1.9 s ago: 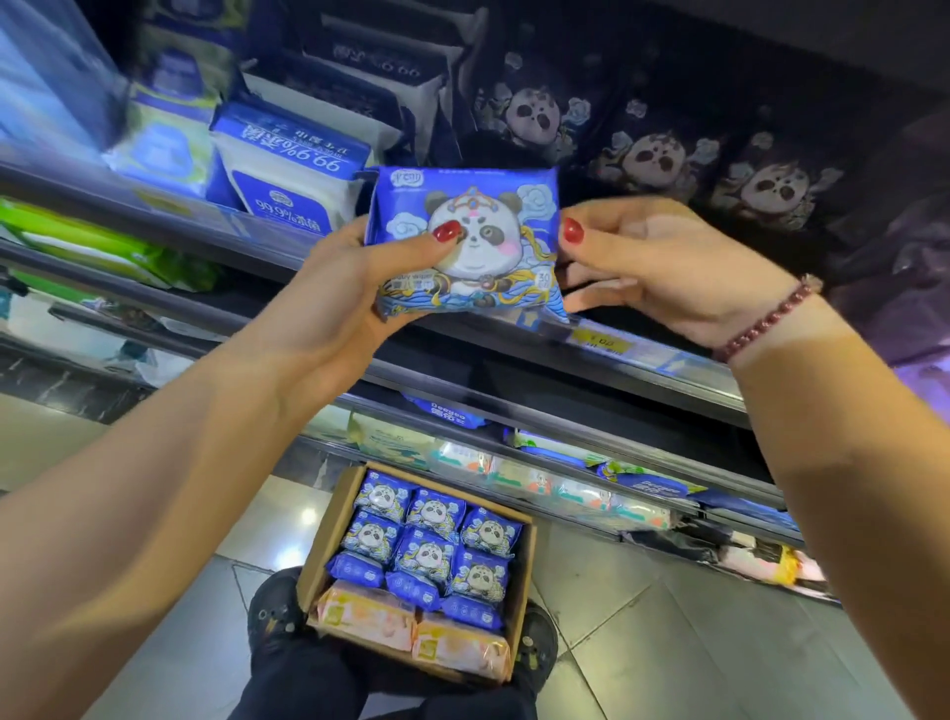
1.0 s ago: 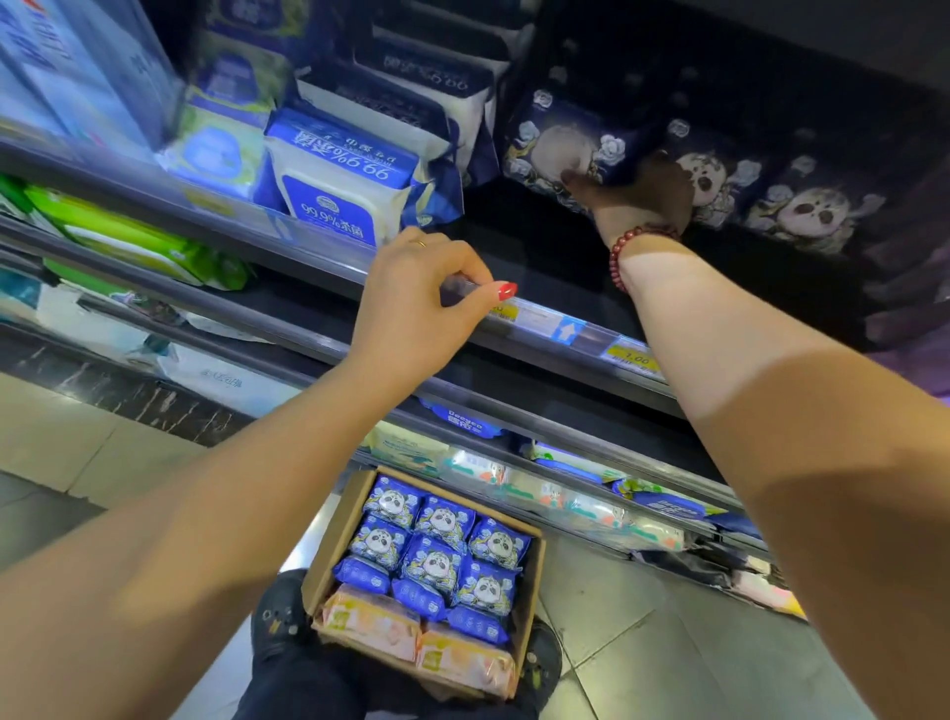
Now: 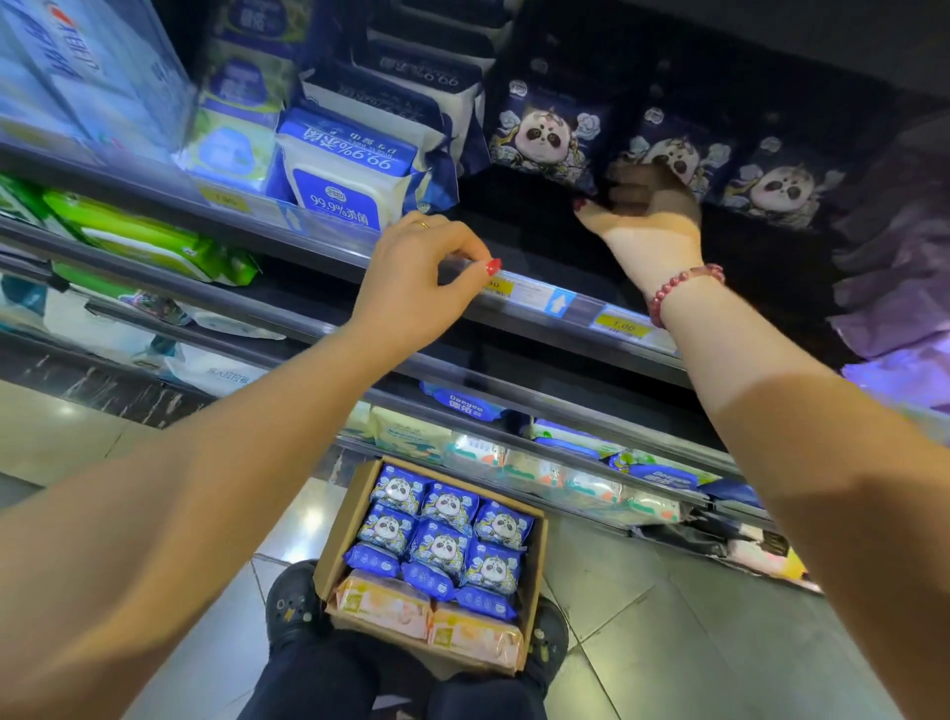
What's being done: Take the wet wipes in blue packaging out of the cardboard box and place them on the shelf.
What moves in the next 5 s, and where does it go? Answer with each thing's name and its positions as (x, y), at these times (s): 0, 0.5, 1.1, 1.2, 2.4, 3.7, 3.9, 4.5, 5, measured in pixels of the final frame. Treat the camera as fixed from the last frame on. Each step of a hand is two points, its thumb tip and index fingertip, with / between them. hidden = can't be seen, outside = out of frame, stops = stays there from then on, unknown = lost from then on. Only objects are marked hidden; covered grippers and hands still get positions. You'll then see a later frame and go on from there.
blue panda wet wipes pack: (386, 527) (386, 527) (386, 527) (386, 527) (440, 545) (521, 334) (531, 219) (555, 206) (554, 220)
blue panda wet wipes pack: (491, 569) (491, 569) (491, 569) (491, 569) (500, 563) (722, 381) (731, 287) (689, 179) (673, 202)
left hand: (492, 258)/(483, 261) (408, 467)/(409, 417) (412, 563)/(403, 531) (418, 561)/(408, 531) (440, 547)/(423, 527) (499, 341)/(485, 310) (518, 226)/(485, 193) (541, 189)/(511, 156) (544, 192)/(514, 166)
right hand: (570, 198)/(606, 176) (482, 512)/(501, 458) (479, 575)/(496, 551) (480, 575)/(496, 561) (505, 558)/(514, 558) (743, 371)/(751, 358) (752, 269)/(762, 270) (688, 156)/(736, 140) (705, 156)/(747, 156)

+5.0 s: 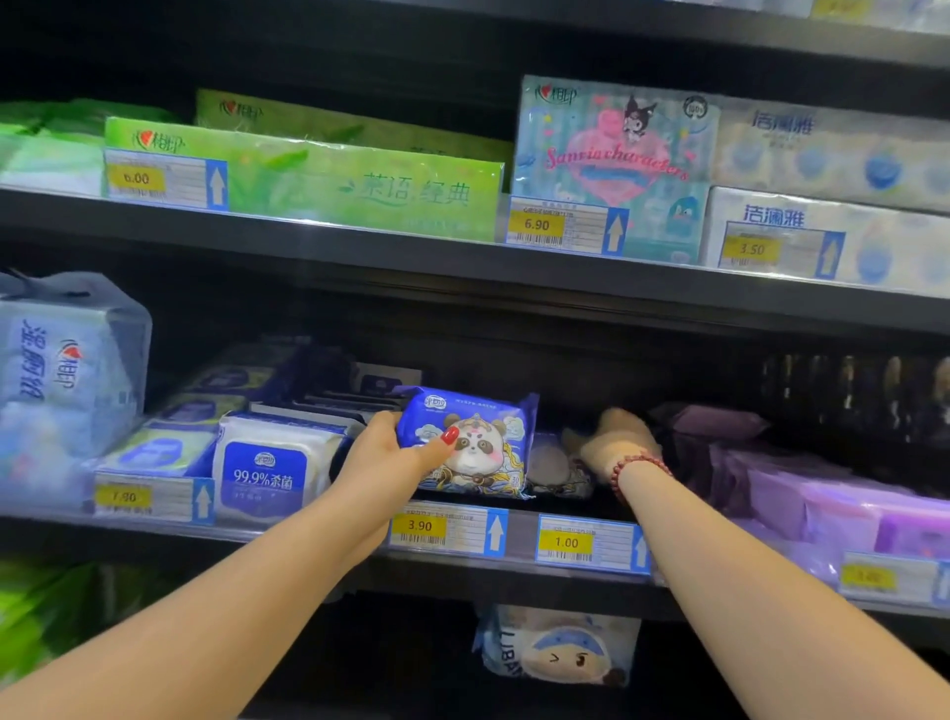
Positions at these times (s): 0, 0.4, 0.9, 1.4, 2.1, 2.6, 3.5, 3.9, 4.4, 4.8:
blue panda wet wipes pack: (468, 444) (487, 438) (676, 471) (636, 473) (635, 469) (651, 470) stops
left hand: (454, 427)/(427, 422) (476, 423)/(451, 415) (518, 502)/(480, 516) (517, 500)/(482, 514) (515, 505)/(485, 515) outside/(439, 643) outside outside outside outside
right hand: (561, 429)/(589, 432) (501, 422)/(514, 423) (668, 461)/(684, 445) (646, 464)/(669, 423) (655, 465)/(651, 417) outside/(582, 681) outside outside outside outside

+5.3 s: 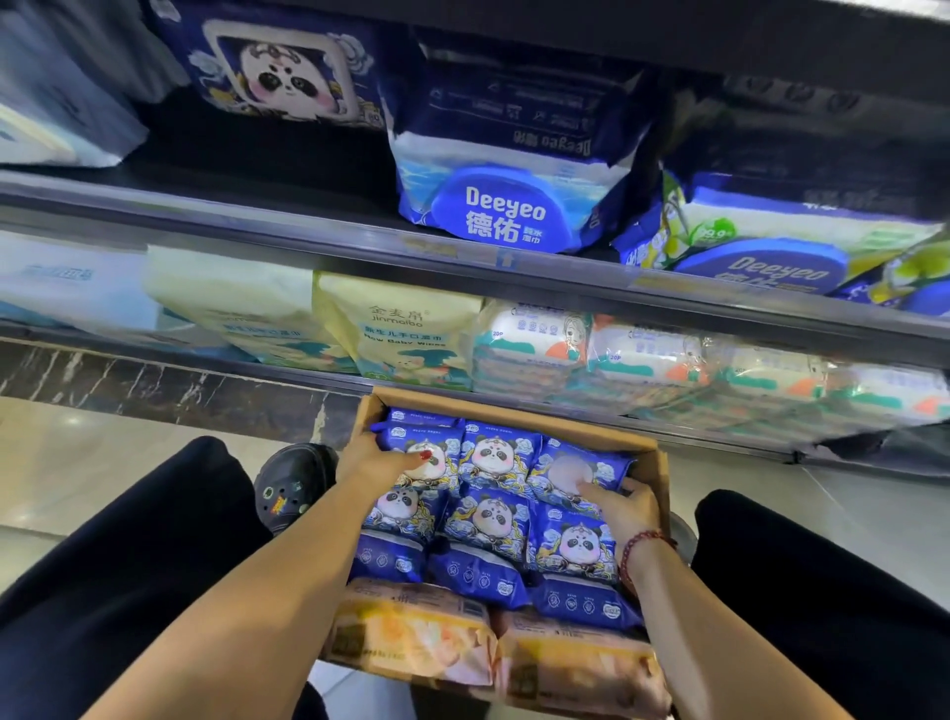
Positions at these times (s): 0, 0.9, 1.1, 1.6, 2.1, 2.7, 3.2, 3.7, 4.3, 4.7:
blue panda wet wipes pack: (420, 456) (386, 317) hidden hidden hidden hidden hidden hidden hidden hidden
blue panda wet wipes pack: (577, 475) (853, 380) hidden hidden hidden hidden hidden hidden hidden hidden
left hand: (427, 455)/(391, 438) (365, 352)/(346, 310) unknown
right hand: (573, 485)/(598, 486) (855, 449)/(857, 364) unknown

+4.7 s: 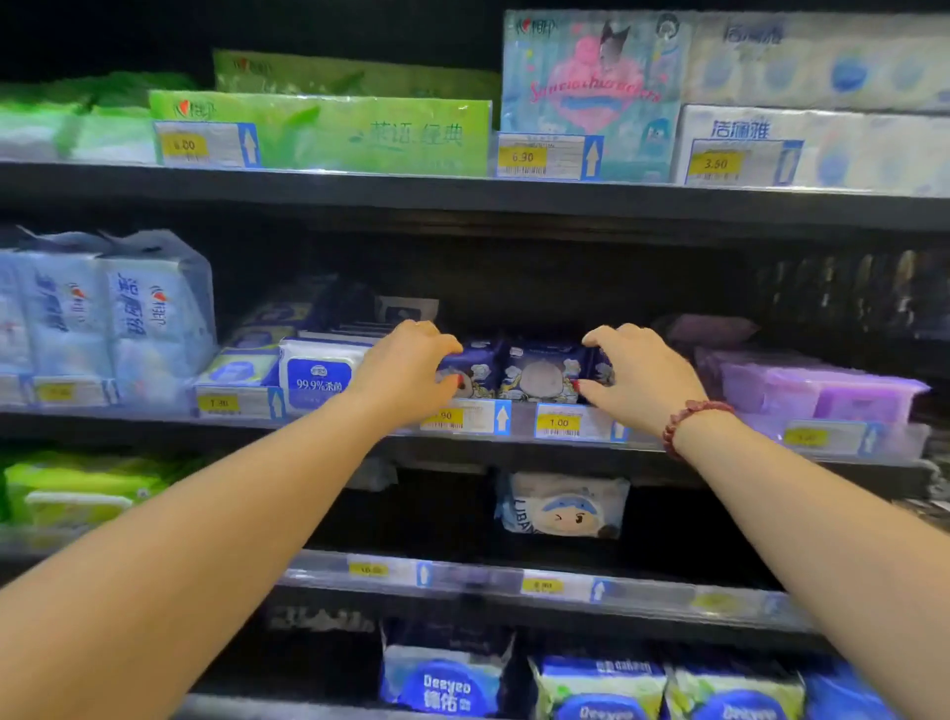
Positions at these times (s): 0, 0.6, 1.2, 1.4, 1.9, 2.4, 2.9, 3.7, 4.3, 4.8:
blue panda wet wipes pack: hidden outside outside outside outside outside outside outside outside (439, 679)
blue panda wet wipes pack: hidden outside outside outside outside outside outside outside outside (613, 655)
left hand: (458, 373)/(459, 345) outside/(391, 663) outside outside outside outside outside outside outside (438, 689)/(429, 663)
right hand: (576, 382)/(585, 340) outside outside outside outside outside outside outside outside (627, 661)/(615, 650)

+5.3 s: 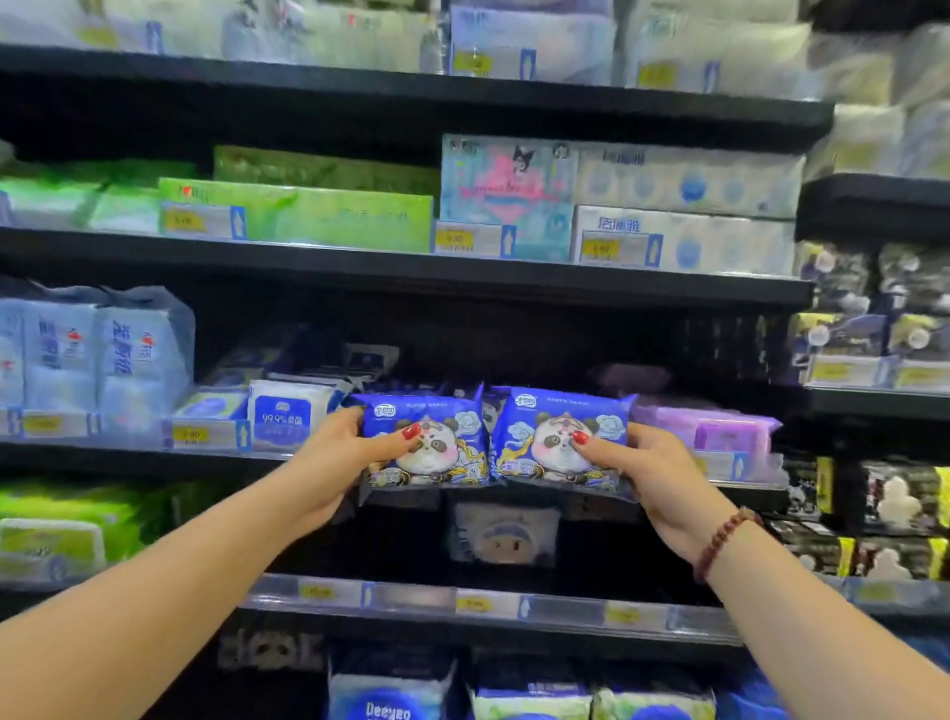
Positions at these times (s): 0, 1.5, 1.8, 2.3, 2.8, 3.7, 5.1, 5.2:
blue panda wet wipes pack: (423, 442) (424, 394) (426, 394) (540, 387) (566, 415) (569, 417) hidden hidden
blue panda wet wipes pack: (561, 441) (561, 415) (558, 414) hidden hidden hidden hidden hidden
left hand: (421, 436)/(414, 426) (415, 389)/(404, 386) (421, 384)/(406, 385) (534, 373)/(527, 377) (551, 407)/(528, 395) (540, 408)/(527, 395) outside outside
right hand: (569, 444)/(567, 438) (569, 410)/(593, 410) (563, 399)/(581, 414) (548, 379)/(557, 390) (572, 419)/(595, 424) (598, 410)/(614, 402) outside outside

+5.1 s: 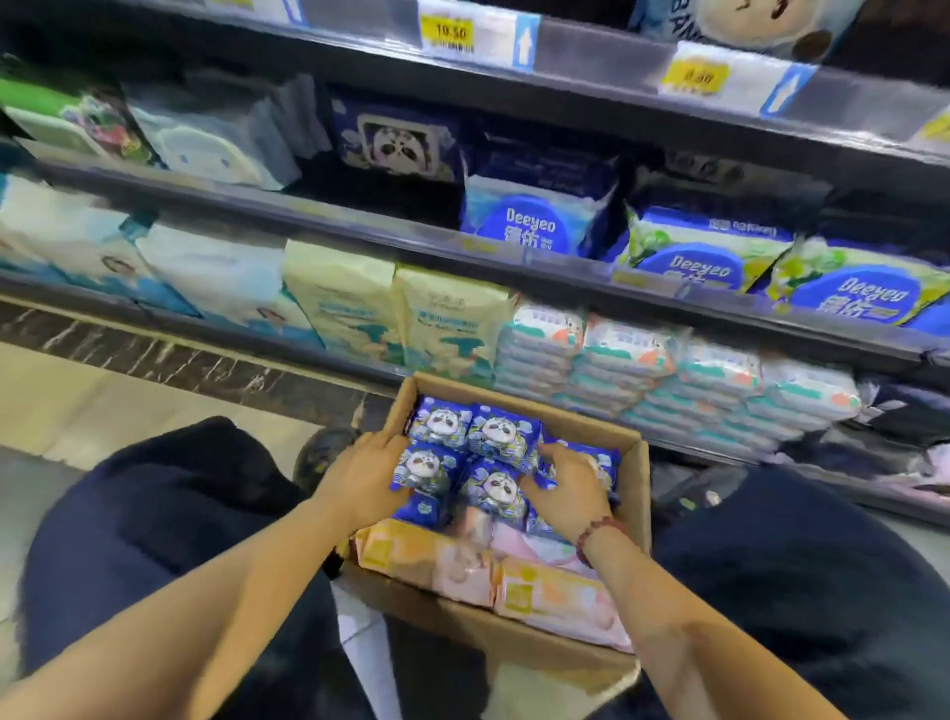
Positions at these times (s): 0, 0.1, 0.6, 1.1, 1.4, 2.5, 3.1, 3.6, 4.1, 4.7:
blue panda wet wipes pack: (417, 508) (417, 508) (421, 500) (429, 496) (430, 496) (406, 464) (442, 350) outside hidden outside
blue panda wet wipes pack: (496, 490) (496, 490) (496, 490) (494, 491) (497, 482) (499, 471) (585, 317) outside hidden hidden
left hand: (405, 490)/(397, 457) (404, 501)/(400, 458) (424, 513)/(411, 479) (427, 498)/(413, 478) (430, 494)/(413, 476) (417, 441)/(414, 446) (444, 377)/(456, 340) outside outside outside
right hand: (520, 477)/(535, 452) (510, 478)/(528, 460) (508, 444)/(515, 459) (503, 446)/(525, 453) (502, 496)/(500, 487) (510, 471)/(514, 461) (598, 338)/(581, 328) outside unknown

